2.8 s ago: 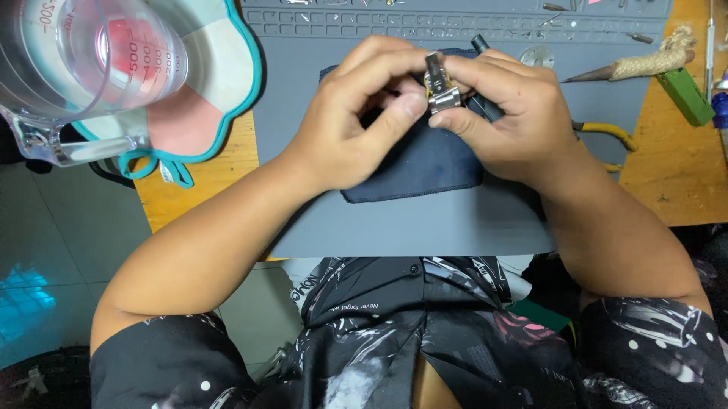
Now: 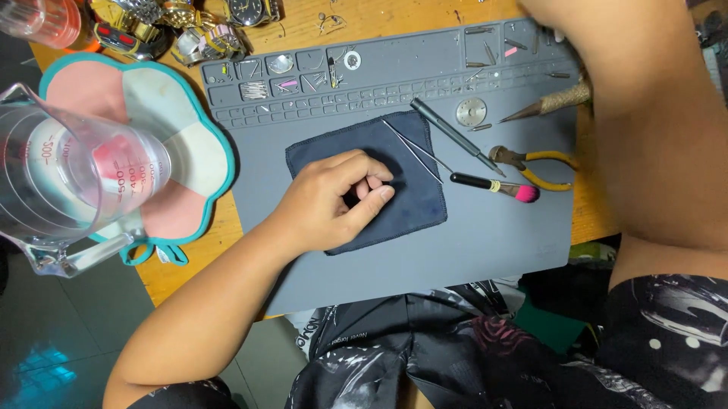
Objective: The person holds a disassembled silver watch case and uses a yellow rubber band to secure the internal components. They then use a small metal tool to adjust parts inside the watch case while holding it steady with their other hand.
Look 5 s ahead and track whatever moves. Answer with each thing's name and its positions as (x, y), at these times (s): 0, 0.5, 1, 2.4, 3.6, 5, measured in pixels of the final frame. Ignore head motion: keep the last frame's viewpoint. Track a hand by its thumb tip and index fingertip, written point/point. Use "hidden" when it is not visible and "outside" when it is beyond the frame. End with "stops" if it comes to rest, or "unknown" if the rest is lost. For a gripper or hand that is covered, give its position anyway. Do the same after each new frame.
silver dark-dial watch with yellow rubber band: hidden hidden (411, 16) (388, 182) (378, 167) (375, 171)
dark gray precision screwdriver: (455, 135) (455, 135) (455, 135) (455, 135) (480, 127) (457, 136)
left hand: (386, 190)/(387, 182) (384, 189)/(385, 184) (366, 174)/(364, 133) (388, 194)/(396, 140) (393, 174)/(386, 147) (391, 176)/(385, 150)

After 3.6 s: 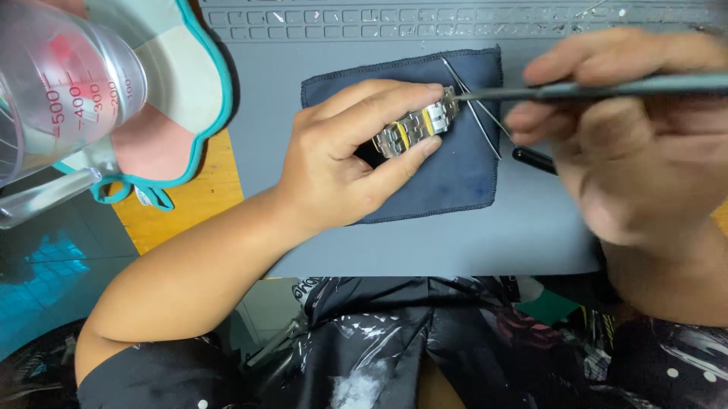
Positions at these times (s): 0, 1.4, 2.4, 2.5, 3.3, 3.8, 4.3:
dark gray precision screwdriver: (614, 89) (574, 97) (581, 88) (579, 92) (573, 102) (569, 115) (532, 62)
right hand: (606, 102)/(593, 71) (562, 100)/(570, 71) (563, 84)/(567, 63) (561, 92)/(564, 65) (555, 107)/(563, 76) (537, 121)/(555, 91) (531, 64)/(509, 65)

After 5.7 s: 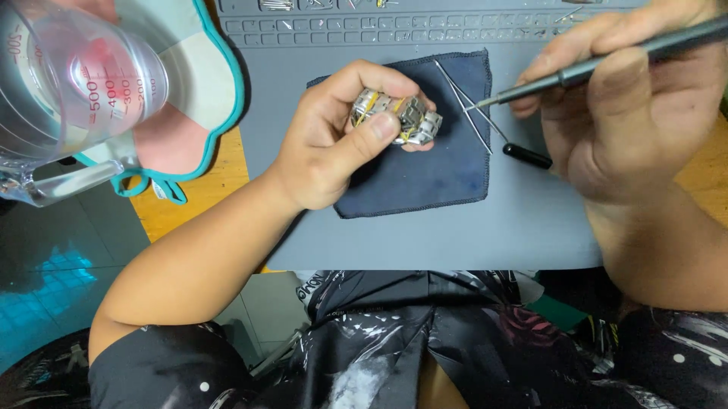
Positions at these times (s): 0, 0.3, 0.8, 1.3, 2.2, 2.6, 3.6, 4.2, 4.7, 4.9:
silver dark-dial watch with yellow rubber band: (395, 117) (399, 92) (396, 94) (394, 94) (390, 90) (393, 108) (406, 116) (386, 108) (387, 111) (389, 115)
dark gray precision screwdriver: (614, 64) (592, 89) (574, 99) (570, 112) (544, 76) (526, 72) (614, 33) (582, 97) (525, 61) (514, 69)
left hand: (394, 121)/(411, 95) (390, 106)/(410, 65) (390, 118)/(404, 59) (387, 115)/(403, 60) (385, 115)/(402, 57) (411, 133)/(407, 62) (418, 141)/(409, 78) (407, 132)/(391, 71) (406, 133)/(395, 71) (409, 135)/(403, 75)
right hand: (627, 57)/(613, 43) (571, 99)/(585, 74) (532, 107)/(543, 85) (530, 116)/(540, 100) (523, 86)/(500, 69) (516, 73)/(488, 63) (628, 20)/(595, 14) (539, 107)/(530, 85) (520, 63)/(495, 59) (496, 77)/(486, 65)

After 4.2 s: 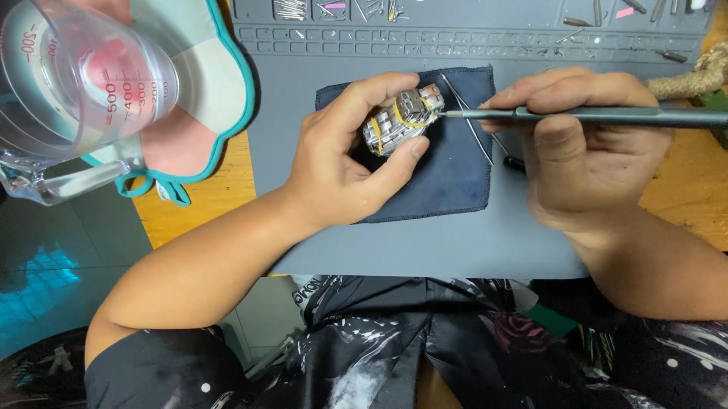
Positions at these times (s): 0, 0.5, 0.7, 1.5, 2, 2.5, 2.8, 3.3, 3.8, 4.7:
silver dark-dial watch with yellow rubber band: (402, 119) (402, 122) (404, 126) (432, 146) (406, 143) (339, 144) (357, 149) (360, 153) (361, 155) (369, 114)
dark gray precision screwdriver: (591, 116) (535, 79) (524, 86) (525, 111) (586, 75) (553, 161) (510, 177) (495, 177) (491, 174) (512, 105)
left hand: (420, 143)/(407, 84) (420, 144)/(412, 84) (423, 146)/(419, 88) (421, 162)/(432, 135) (418, 163)/(425, 129) (355, 103)/(361, 149) (382, 97)/(378, 149) (382, 95)/(380, 155) (380, 97)/(378, 158) (343, 60)/(401, 104)
right hand: (551, 124)/(541, 103) (531, 81)/(506, 76) (506, 93)/(497, 81) (533, 103)/(514, 99) (598, 64)/(559, 72) (509, 176)/(510, 157) (476, 191)/(473, 168) (460, 190)/(461, 173) (457, 182)/(455, 167) (511, 107)/(493, 103)

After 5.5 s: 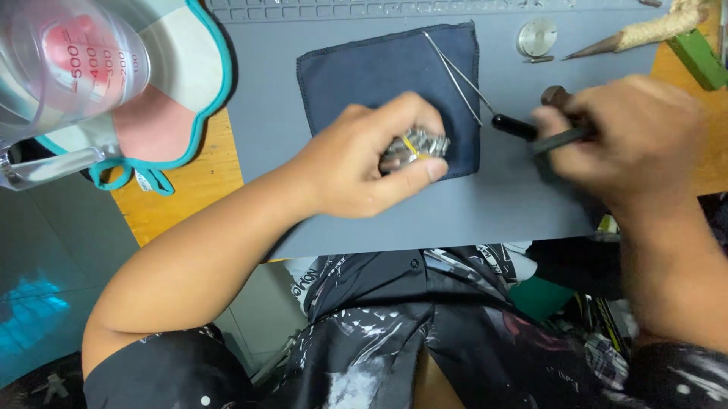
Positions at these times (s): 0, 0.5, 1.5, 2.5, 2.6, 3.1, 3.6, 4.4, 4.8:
silver dark-dial watch with yellow rubber band: (412, 148) (434, 150) (436, 133) (432, 94) (431, 94) (428, 104) (424, 119) (419, 126) (423, 104)
dark gray precision screwdriver: (580, 134) (558, 302) (689, 233) (574, 154) (570, 150) (565, 136) (559, 123) (561, 123) (552, 89)
left hand: (436, 162)/(430, 140) (460, 161)/(449, 149) (472, 150)/(452, 122) (446, 104)/(470, 63) (447, 104)/(470, 65) (445, 108)/(473, 84) (434, 128)/(466, 106) (446, 143)/(454, 132) (452, 124)/(441, 93)
right hand: (549, 112)/(581, 121) (539, 249)/(559, 264) (699, 242)/(620, 200) (517, 156)/(511, 149) (517, 151)/(509, 146) (506, 146)/(511, 139) (505, 136)/(507, 127) (516, 148)/(508, 131) (512, 120)/(510, 108)

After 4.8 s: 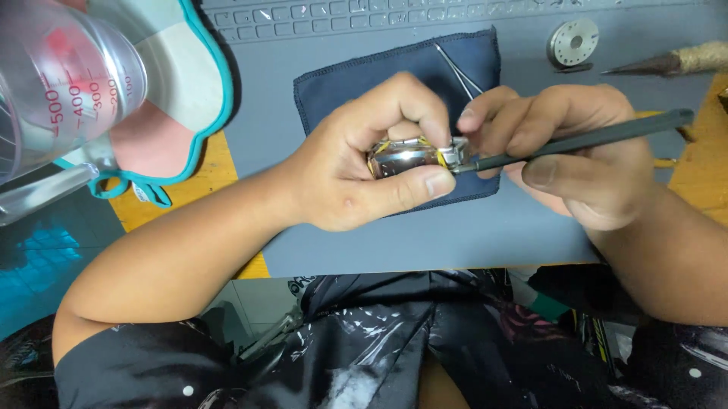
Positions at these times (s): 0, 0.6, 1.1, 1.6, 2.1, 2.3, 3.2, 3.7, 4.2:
silver dark-dial watch with yellow rubber band: (415, 157) (439, 152) (430, 137) (423, 120) (421, 124) (421, 124) (439, 143) (449, 158) (434, 158)
dark gray precision screwdriver: (569, 143) (579, 128) (646, 118) (581, 184) (575, 180) (574, 183) (589, 119) (583, 129) (577, 150)
left hand: (446, 182)/(436, 146) (452, 166)/(465, 135) (442, 141)/(458, 119) (429, 123)/(445, 92) (429, 127)/(445, 101) (429, 129)/(445, 102) (446, 147)/(468, 125) (454, 164)/(472, 152) (460, 184)/(472, 136)
right hand: (519, 171)/(518, 158) (549, 153)/(532, 135) (595, 128)/(588, 108) (498, 157)/(503, 151) (492, 156)/(493, 153) (494, 159)/(498, 155) (540, 142)/(507, 131) (538, 140)/(518, 126) (516, 168)/(490, 155)

